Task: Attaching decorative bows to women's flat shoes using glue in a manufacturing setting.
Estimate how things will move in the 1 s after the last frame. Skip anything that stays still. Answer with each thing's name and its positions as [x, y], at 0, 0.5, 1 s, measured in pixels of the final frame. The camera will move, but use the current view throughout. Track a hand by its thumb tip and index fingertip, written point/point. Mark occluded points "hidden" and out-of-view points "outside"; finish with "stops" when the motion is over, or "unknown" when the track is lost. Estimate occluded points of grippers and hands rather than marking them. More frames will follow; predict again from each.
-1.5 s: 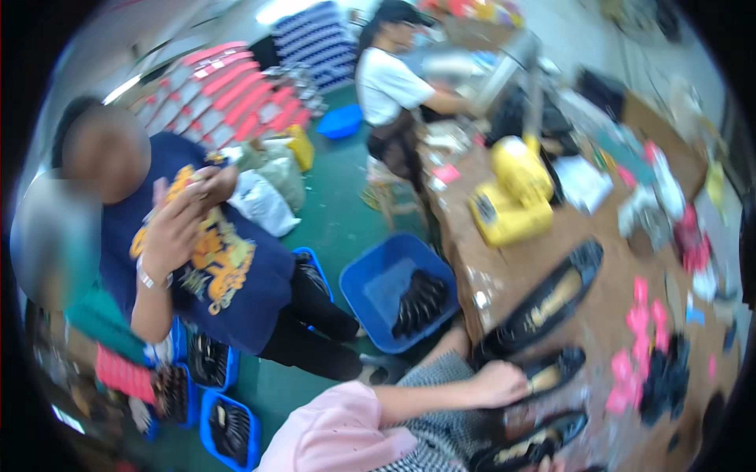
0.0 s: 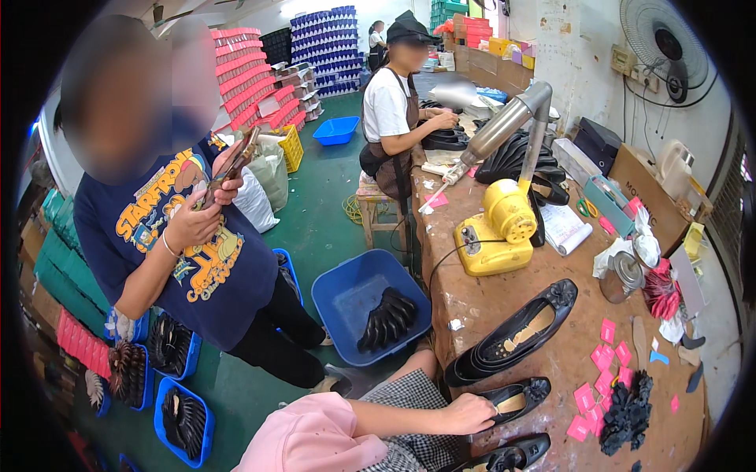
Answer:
left hand: [489, 423]/[485, 414] [488, 425]/[487, 416] [486, 400]/[488, 397]

